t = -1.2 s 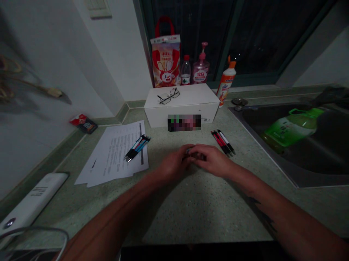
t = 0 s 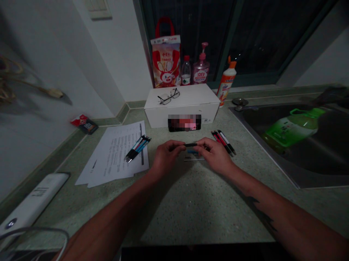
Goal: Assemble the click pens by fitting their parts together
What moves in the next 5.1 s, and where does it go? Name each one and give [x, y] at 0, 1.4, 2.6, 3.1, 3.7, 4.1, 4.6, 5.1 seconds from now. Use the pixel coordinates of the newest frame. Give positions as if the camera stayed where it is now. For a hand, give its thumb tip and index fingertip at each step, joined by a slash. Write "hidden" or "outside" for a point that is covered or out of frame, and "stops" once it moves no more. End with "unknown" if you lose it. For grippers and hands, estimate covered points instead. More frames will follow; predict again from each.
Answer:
black pen grip section: [190, 145] [190, 148] [191, 164] [193, 150] [191, 149] [192, 149] [190, 149] [199, 174]
left hand: [184, 147]/[184, 146] [185, 149]/[186, 149] [177, 152]/[179, 153] [185, 151]/[186, 152] [186, 150]/[186, 150] [186, 150]/[186, 150] [186, 150]/[187, 151] [192, 166]/[194, 166]
right hand: [194, 146]/[195, 149] [192, 146]/[192, 154] [191, 166]/[188, 164] [193, 151]/[191, 150] [193, 149]/[192, 151] [192, 151]/[191, 150] [192, 150]/[192, 154] [197, 152]/[196, 154]

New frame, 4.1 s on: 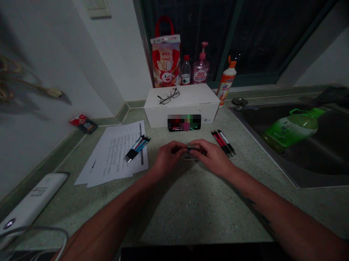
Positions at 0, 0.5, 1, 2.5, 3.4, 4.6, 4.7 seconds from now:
blue click pen barrel: [191, 152] [191, 152] [191, 152] [193, 149] [195, 153] [199, 144] [199, 143]
black pen grip section: [192, 149] [190, 149] [198, 175] stops
thin white ink refill: [191, 159] [191, 159] [191, 159] [191, 159] [191, 159] [196, 159] [198, 164]
left hand: [186, 150]/[186, 150] [185, 150]/[187, 150] [192, 166]/[193, 166] [185, 158]/[186, 162] [184, 155]/[187, 156] [187, 160]/[186, 158] [186, 159]/[186, 160]
right hand: [191, 151]/[191, 150] [192, 150]/[192, 153] [196, 151]/[196, 154] [195, 159]/[195, 161] [199, 153]/[197, 153] [196, 146]/[194, 144] [197, 145]/[195, 143]

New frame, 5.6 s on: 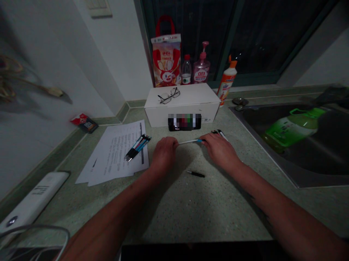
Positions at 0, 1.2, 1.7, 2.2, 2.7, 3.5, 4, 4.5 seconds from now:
blue click pen barrel: [201, 141] hidden hidden [194, 148] [196, 151] [194, 150] [194, 148] [194, 147]
black pen grip section: [197, 175] [176, 140] [178, 143] [180, 148] [181, 149] [182, 150] [183, 147] [183, 147]
left hand: [174, 145]/[177, 148] [177, 141]/[180, 139] [179, 143]/[183, 142] [185, 149]/[189, 150] [187, 153]/[189, 154] [185, 152]/[187, 149] [183, 147]/[183, 147] [183, 145]/[182, 146]
right hand: [203, 142]/[199, 142] [203, 143]/[190, 137] [205, 146]/[190, 141] [195, 150]/[187, 147] [195, 152]/[188, 150] [193, 151]/[190, 153] [194, 149]/[191, 150] [195, 149]/[192, 149]

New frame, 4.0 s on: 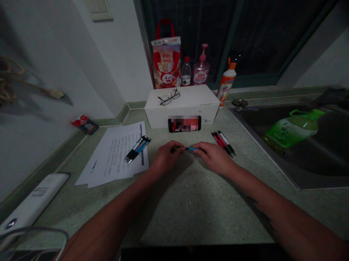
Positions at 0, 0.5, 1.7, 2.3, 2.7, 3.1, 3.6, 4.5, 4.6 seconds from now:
blue click pen barrel: [194, 149] [193, 149] [193, 149] [198, 143] [198, 144] [209, 144] hidden hidden hidden
black pen grip section: [183, 149] [183, 148] [183, 148] [188, 151] [188, 151] [206, 155] hidden hidden hidden
left hand: [183, 148]/[183, 148] [182, 147]/[182, 147] [183, 149]/[184, 150] [189, 154]/[187, 153] [189, 154]/[186, 153] [189, 154]/[188, 151] [185, 151]/[186, 149] [152, 143]/[154, 143] [152, 143]/[154, 143]
right hand: [194, 150]/[191, 151] [195, 150]/[191, 151] [194, 151]/[191, 151] [204, 134]/[201, 127] [203, 135]/[200, 126] [211, 130]/[210, 121] [224, 134]/[225, 128] [217, 135]/[217, 130] [215, 136]/[213, 131]

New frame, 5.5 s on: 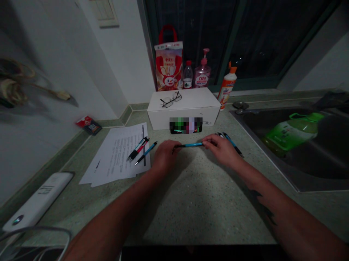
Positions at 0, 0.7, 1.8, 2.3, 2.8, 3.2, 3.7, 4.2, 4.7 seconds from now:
left hand: [179, 149]/[181, 147] [182, 148]/[181, 148] [181, 147]/[181, 153] [180, 146]/[178, 154] [184, 153]/[185, 152] [177, 147]/[179, 150] [177, 148]/[179, 149] [179, 148]/[180, 150] [181, 151]/[182, 147]
right hand: [202, 143]/[199, 143] [198, 148]/[194, 148] [192, 153]/[189, 156] [191, 154]/[188, 154] [193, 152]/[188, 150] [199, 149]/[195, 148] [201, 150]/[195, 149] [194, 149]/[190, 145] [199, 147]/[197, 148]

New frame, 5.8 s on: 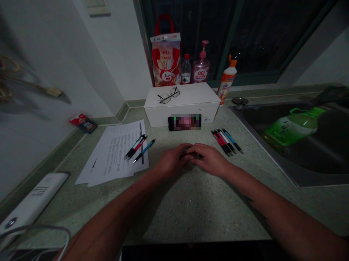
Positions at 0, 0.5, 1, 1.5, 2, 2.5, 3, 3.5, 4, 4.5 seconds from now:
black pen grip section: [185, 153] [189, 146] [189, 145] [188, 148] [192, 159] [192, 158] [193, 149] [193, 148] [192, 148] [190, 148]
left hand: [189, 157]/[191, 147] [183, 147]/[184, 146] [183, 147]/[184, 146] [184, 147]/[185, 148] [174, 150]/[177, 151] [177, 151]/[179, 153] [185, 151]/[186, 151] stops
right hand: [190, 159]/[186, 156] [195, 146]/[195, 150] [193, 146]/[192, 150] [192, 148]/[191, 151] [192, 162]/[188, 160] [192, 160]/[189, 159] [193, 152]/[192, 151] [192, 151]/[191, 147] [192, 150]/[191, 148] [192, 149]/[191, 151]

